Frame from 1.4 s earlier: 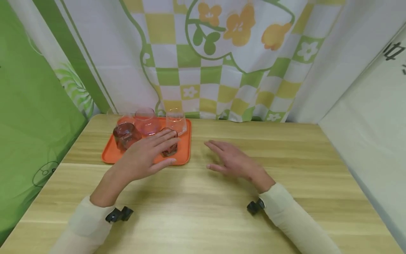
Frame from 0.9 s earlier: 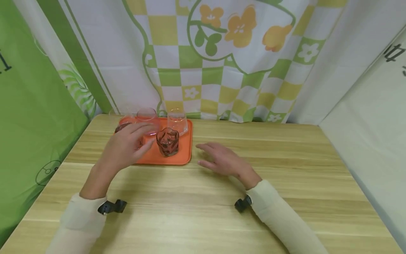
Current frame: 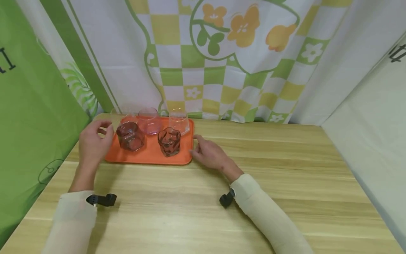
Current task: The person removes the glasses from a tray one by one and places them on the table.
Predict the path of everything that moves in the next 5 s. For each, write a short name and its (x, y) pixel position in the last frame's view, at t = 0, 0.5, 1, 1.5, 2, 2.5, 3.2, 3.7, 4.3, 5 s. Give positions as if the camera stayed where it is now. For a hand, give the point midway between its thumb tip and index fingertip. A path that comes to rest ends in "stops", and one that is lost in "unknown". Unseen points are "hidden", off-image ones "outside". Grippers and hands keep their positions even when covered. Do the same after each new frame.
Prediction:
orange plastic tray: (150, 142) (150, 142) (152, 142) (152, 141) (158, 142) (170, 143) (177, 143) stops
dark twisted-pattern glass: (169, 141) (169, 141) (170, 141) (172, 141) (178, 142) (189, 143) (198, 144) stops
clear glass: (179, 122) (179, 122) (179, 122) (180, 122) (187, 122) (197, 123) (205, 124) stops
smoky gray faceted glass: (131, 136) (131, 136) (132, 136) (133, 137) (139, 137) (151, 138) (159, 139) stops
pink glass: (150, 121) (150, 121) (150, 121) (152, 122) (158, 123) (169, 123) (176, 124) stops
clear faceted glass: (126, 118) (126, 118) (127, 118) (129, 118) (134, 119) (144, 120) (151, 121) stops
left hand: (116, 125) (114, 137) (117, 139) (118, 141) (123, 142) (133, 143) (142, 143) stops
right hand: (194, 144) (194, 144) (195, 150) (195, 150) (201, 149) (211, 147) (220, 147) (218, 144) (206, 142) (199, 142)

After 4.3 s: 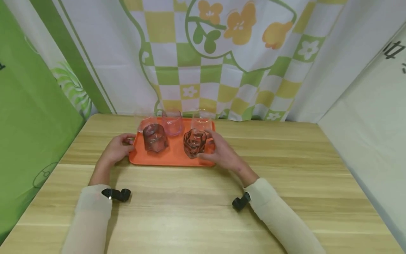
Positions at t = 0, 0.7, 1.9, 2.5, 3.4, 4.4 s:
dark twisted-pattern glass: (195, 143) (195, 143) (198, 144) (215, 140) (252, 132) (270, 128)
right hand: (203, 142) (196, 141) (199, 145) (216, 139) (254, 130) (273, 125)

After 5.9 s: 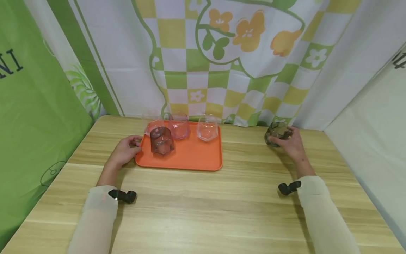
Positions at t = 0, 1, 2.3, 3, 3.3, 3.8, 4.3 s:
clear glass: (207, 128) (207, 128) (208, 127) (208, 127) (208, 127) (210, 127) (221, 125)
right hand: (281, 131) (252, 126) (212, 126) (211, 126) (211, 126) (213, 127) (223, 125)

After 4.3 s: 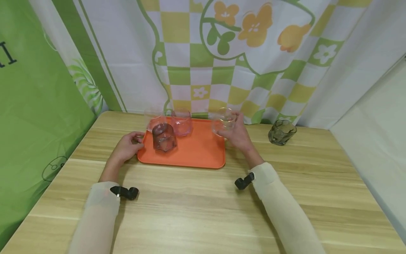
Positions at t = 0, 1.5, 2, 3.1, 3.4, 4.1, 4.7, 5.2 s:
clear glass: (224, 123) (258, 126) stops
right hand: (226, 123) (262, 124) (264, 127) (263, 127) (264, 125) (255, 122) (217, 134) (196, 139)

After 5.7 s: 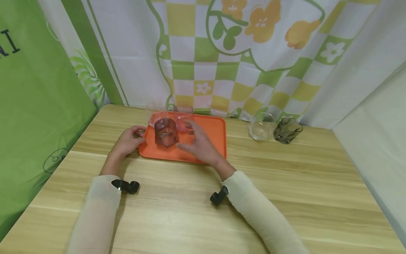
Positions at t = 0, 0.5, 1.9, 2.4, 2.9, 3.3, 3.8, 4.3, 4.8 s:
smoky gray faceted glass: (166, 133) (166, 133) (165, 133) (166, 134) (172, 135) (186, 131) (205, 125) (223, 121) (234, 120)
right hand: (183, 133) (177, 135) (168, 133) (166, 133) (173, 133) (186, 130) (206, 124) (224, 118) (236, 118)

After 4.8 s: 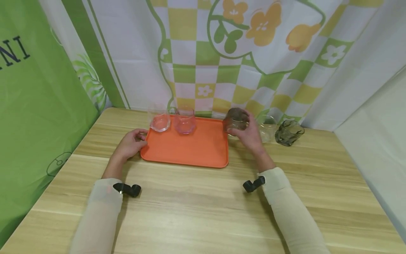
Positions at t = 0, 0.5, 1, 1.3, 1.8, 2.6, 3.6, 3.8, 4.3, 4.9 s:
right hand: (237, 120) (241, 120) (242, 123) (242, 123) (242, 124) (243, 124) (245, 118) (237, 117) (217, 121) (202, 122)

